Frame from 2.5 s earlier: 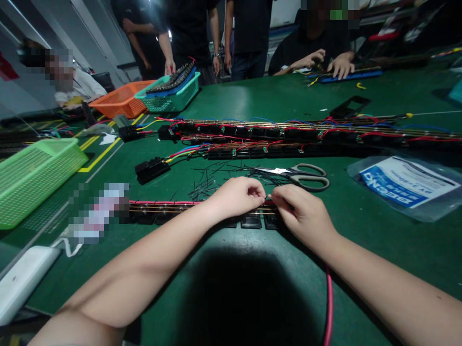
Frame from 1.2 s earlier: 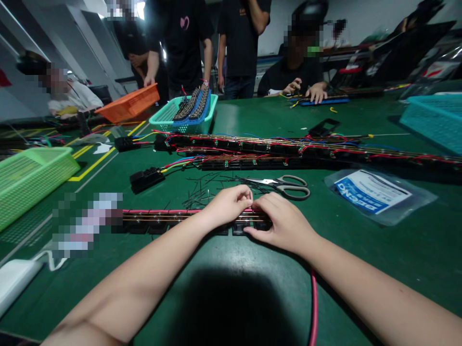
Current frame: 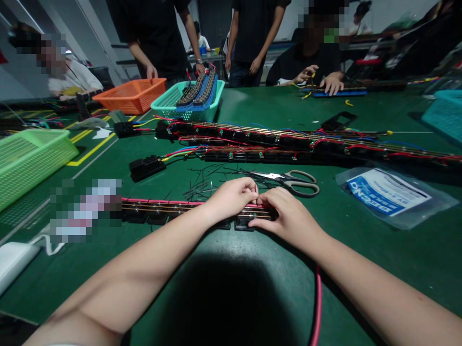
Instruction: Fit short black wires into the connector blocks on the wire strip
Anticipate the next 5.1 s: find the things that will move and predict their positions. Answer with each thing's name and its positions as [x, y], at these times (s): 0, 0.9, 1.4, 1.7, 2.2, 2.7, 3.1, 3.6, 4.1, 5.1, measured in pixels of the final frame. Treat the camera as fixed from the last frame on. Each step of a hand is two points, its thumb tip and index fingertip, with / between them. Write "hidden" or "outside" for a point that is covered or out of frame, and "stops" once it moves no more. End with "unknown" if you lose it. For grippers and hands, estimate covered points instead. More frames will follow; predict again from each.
wire strip with black connector blocks and red lead: [199, 211] [197, 211] [196, 211] [197, 211] [197, 211] [197, 211] [197, 212] [197, 212] [198, 211] [208, 215]
left hand: [256, 196]/[256, 196] [257, 196]/[254, 198] [256, 195]/[253, 197] [257, 195]/[254, 196] [257, 197]/[255, 199] [258, 197]/[255, 198] [258, 195]/[255, 197] [257, 195]/[254, 198] [257, 195]/[255, 197] [236, 182]/[238, 185]

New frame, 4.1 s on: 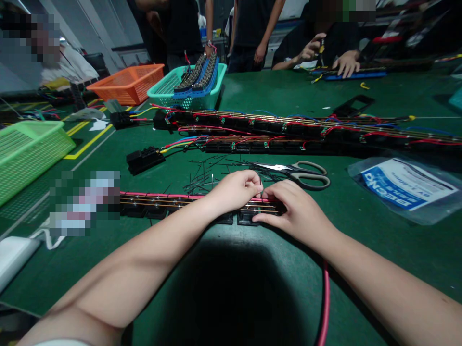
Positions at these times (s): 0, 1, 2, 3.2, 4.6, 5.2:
grey-handled scissors: [296, 172] [296, 172] [296, 172] [325, 167] [312, 201] [299, 201]
wire strip with black connector blocks and red lead: [199, 206] [209, 210] [198, 208] [200, 209] [200, 209] [196, 207]
left hand: [262, 189]/[259, 191] [240, 175]/[241, 178] [259, 212]/[259, 206] [268, 223]/[270, 204] [269, 226]/[273, 206] [234, 215]/[240, 203]
right hand: [252, 221]/[263, 202] [252, 220]/[265, 203] [262, 209]/[265, 202] [321, 188]/[326, 172] [306, 221]/[319, 208] [293, 220]/[307, 208]

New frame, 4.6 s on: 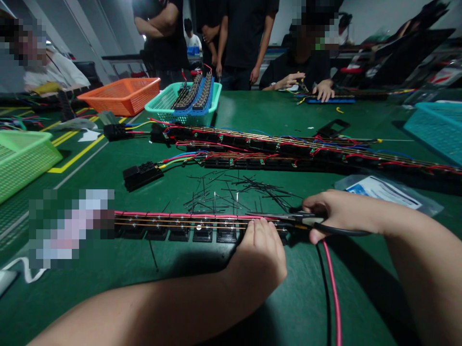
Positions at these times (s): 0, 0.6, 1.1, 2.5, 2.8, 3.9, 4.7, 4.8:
grey-handled scissors: [309, 220] [298, 221] [285, 217] [280, 217] [277, 211] [257, 213] stops
wire strip with black connector blocks and red lead: [202, 228] [199, 226] [198, 227] [196, 227] stops
left hand: [271, 245]/[273, 224] [238, 236]/[243, 221] [236, 233]/[238, 217] [235, 235]/[238, 218] [235, 236]/[237, 218] [225, 236]/[228, 220] stops
right hand: [305, 239]/[315, 225] [294, 239]/[304, 226] [281, 235]/[290, 223] [276, 235]/[291, 223] [273, 233]/[285, 217] [256, 232]/[270, 220] [254, 231]/[270, 223] [252, 230]/[270, 223]

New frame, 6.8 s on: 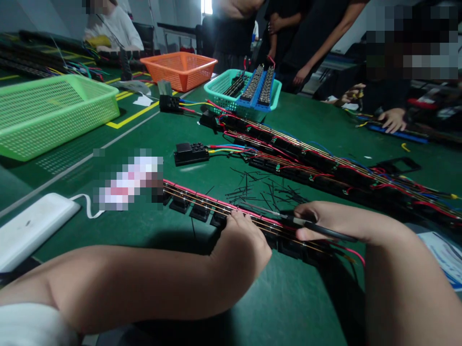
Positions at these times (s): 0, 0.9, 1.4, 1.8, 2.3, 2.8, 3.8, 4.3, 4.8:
grey-handled scissors: [297, 222] [291, 224] [290, 224] [290, 224] [290, 224] [289, 222] [354, 206] [355, 215] [378, 223]
wire strip with black connector blocks and red lead: [230, 213] [229, 213] [229, 213] [229, 213] [229, 213] [229, 213] [238, 221] [238, 223] [242, 224]
left hand: [244, 229]/[248, 217] [244, 232]/[249, 218] [245, 232]/[249, 218] [245, 233]/[250, 218] [244, 233]/[248, 219] [244, 232]/[250, 219] [246, 229]/[248, 219] [244, 225]/[244, 226] [248, 227]/[248, 225]
right hand: [293, 239]/[303, 234] [286, 242]/[295, 237] [286, 242]/[293, 236] [286, 241]/[295, 238] [284, 241]/[295, 236] [282, 237]/[297, 235] [337, 214]/[350, 216] [356, 221]/[348, 210] [335, 225]/[334, 218]

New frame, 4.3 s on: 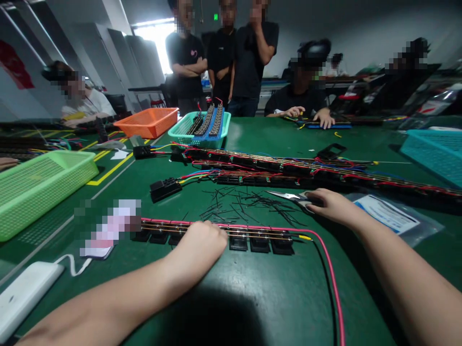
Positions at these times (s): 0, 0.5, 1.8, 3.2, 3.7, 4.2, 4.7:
wire strip with black connector blocks and red lead: [213, 235] [217, 236] [219, 236] [223, 237] [222, 238] [219, 236] [219, 235]
left hand: [213, 235]/[216, 237] [216, 235]/[218, 234] [270, 244]/[262, 232] outside [284, 325]/[292, 317] [256, 241]/[258, 241] [259, 238]/[254, 236]
right hand: [307, 204]/[302, 197] [289, 212]/[289, 207] [293, 209]/[297, 208] [293, 205]/[296, 209] [283, 214]/[286, 219] stops

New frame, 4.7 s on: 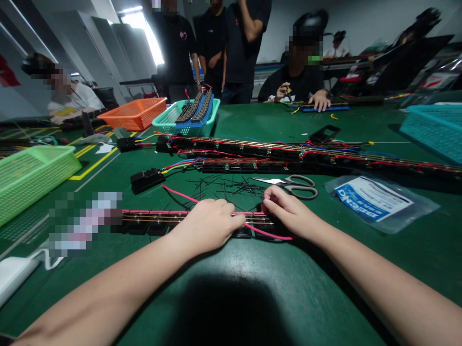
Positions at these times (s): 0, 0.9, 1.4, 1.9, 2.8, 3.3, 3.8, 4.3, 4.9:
left hand: [237, 223]/[234, 221] [242, 225]/[244, 209] [240, 218]/[239, 210] [243, 224]/[237, 219] [247, 221]/[246, 215] [251, 224]/[249, 215] [251, 227]/[249, 214] [253, 227]/[249, 217] [255, 229]/[251, 220]
right hand: [263, 199]/[267, 204] [274, 218]/[275, 209] [284, 236]/[276, 217] [278, 233]/[281, 217] [271, 233]/[281, 218] [272, 237]/[276, 219] [270, 234]/[279, 224] [269, 235]/[278, 223] [263, 204]/[266, 210]

